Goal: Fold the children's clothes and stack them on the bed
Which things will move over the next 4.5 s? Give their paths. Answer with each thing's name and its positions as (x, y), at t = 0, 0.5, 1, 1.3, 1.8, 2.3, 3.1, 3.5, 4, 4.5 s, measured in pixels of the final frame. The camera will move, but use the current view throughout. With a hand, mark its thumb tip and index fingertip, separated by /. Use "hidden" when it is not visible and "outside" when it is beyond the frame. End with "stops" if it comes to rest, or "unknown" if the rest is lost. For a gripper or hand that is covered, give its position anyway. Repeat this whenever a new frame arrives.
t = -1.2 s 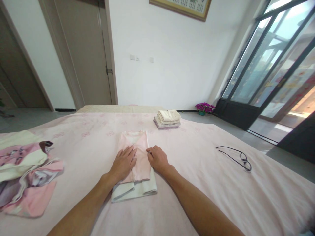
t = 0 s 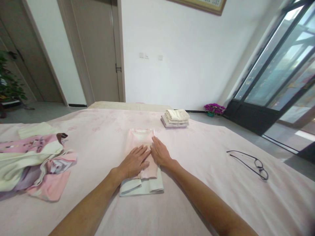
right hand: (152, 147)/(152, 138) (148, 138)/(150, 133) (149, 137)/(151, 131) (147, 146)/(148, 138) (151, 158)/(150, 148) (158, 156)/(154, 154) (159, 161)/(154, 162) (162, 166)/(153, 163) (160, 163)/(152, 163) (155, 166)/(149, 158)

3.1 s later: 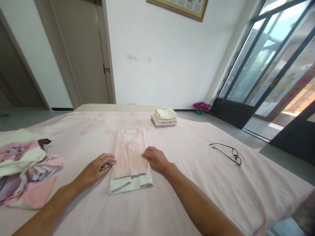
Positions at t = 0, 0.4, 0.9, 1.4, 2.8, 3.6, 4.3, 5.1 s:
white shirt with pale pink sleeves: (131, 161) (130, 160) (130, 159) (131, 159) (129, 150) (129, 155) (129, 149) (128, 144)
left hand: (111, 166)/(116, 163) (111, 169)/(117, 168) (112, 167)/(117, 167) (115, 166)/(121, 162) (115, 156)/(119, 151) (114, 167)/(117, 160) (113, 155)/(113, 155) (115, 142)/(111, 142)
right hand: (148, 158)/(143, 159) (150, 162)/(141, 160) (148, 160)/(140, 160) (143, 162)/(138, 155) (144, 152)/(143, 146) (145, 164)/(140, 156) (146, 148)/(144, 148) (140, 137)/(143, 138)

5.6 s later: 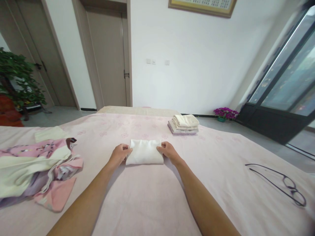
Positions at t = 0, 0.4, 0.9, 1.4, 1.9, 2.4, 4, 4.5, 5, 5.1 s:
white shirt with pale pink sleeves: (145, 152) (147, 150) (148, 155) (148, 154) (147, 155) (144, 155) (186, 117) (184, 116) (190, 117) (191, 117)
left hand: (132, 148)/(130, 149) (131, 152)/(131, 150) (124, 149)/(126, 149) (132, 149)/(130, 147) (132, 155)/(140, 149) (135, 165)/(141, 160) (136, 149)/(137, 148) (136, 149)/(138, 151) stops

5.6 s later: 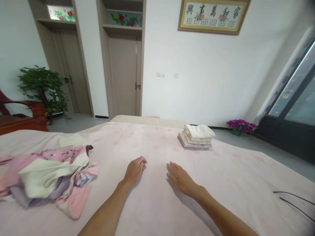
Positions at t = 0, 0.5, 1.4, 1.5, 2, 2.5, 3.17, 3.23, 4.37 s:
pink shirt with cream sleeves and brown collar: (55, 164) (55, 164) (87, 142) (118, 153) (152, 184) (150, 183) (149, 186) (149, 186) (143, 189)
left hand: (142, 163)/(146, 165) (112, 165)/(120, 158) (97, 125)/(99, 119) (134, 143)/(136, 128) (133, 173)/(134, 164) (126, 176)/(127, 176) (127, 177)/(128, 178) (129, 177)/(131, 178) (138, 172)/(147, 167)
right hand: (169, 175)/(167, 166) (168, 183)/(166, 172) (170, 181)/(168, 173) (177, 176)/(173, 170) (185, 171)/(181, 167) (181, 178)/(180, 168) (182, 183)/(179, 166) (180, 184)/(176, 167) (165, 183)/(162, 170)

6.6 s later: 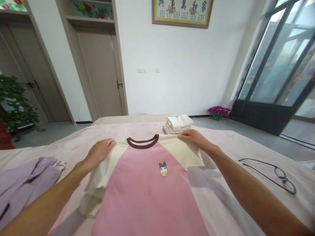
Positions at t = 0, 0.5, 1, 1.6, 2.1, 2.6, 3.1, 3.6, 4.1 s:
pink shirt with cream sleeves and brown collar: (145, 187) (149, 179) (153, 181) (154, 185) (155, 185) (154, 185) (155, 185) (158, 188) (150, 187)
left hand: (117, 142)/(113, 148) (126, 144)/(125, 147) (155, 148)/(156, 146) unknown
right hand: (179, 137)/(181, 141) (170, 138)/(173, 141) unknown

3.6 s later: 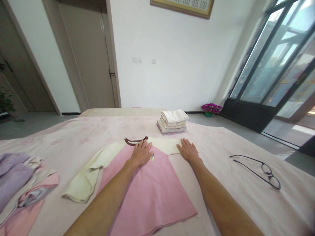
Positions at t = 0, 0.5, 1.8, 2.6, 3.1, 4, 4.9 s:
pink shirt with cream sleeves and brown collar: (149, 185) (139, 185) stops
left hand: (153, 151)/(151, 143) (96, 156)/(100, 148) (50, 165)/(50, 163) (116, 155)/(119, 149) (111, 145)/(111, 148) (125, 151)/(126, 143) (79, 154)/(78, 156)

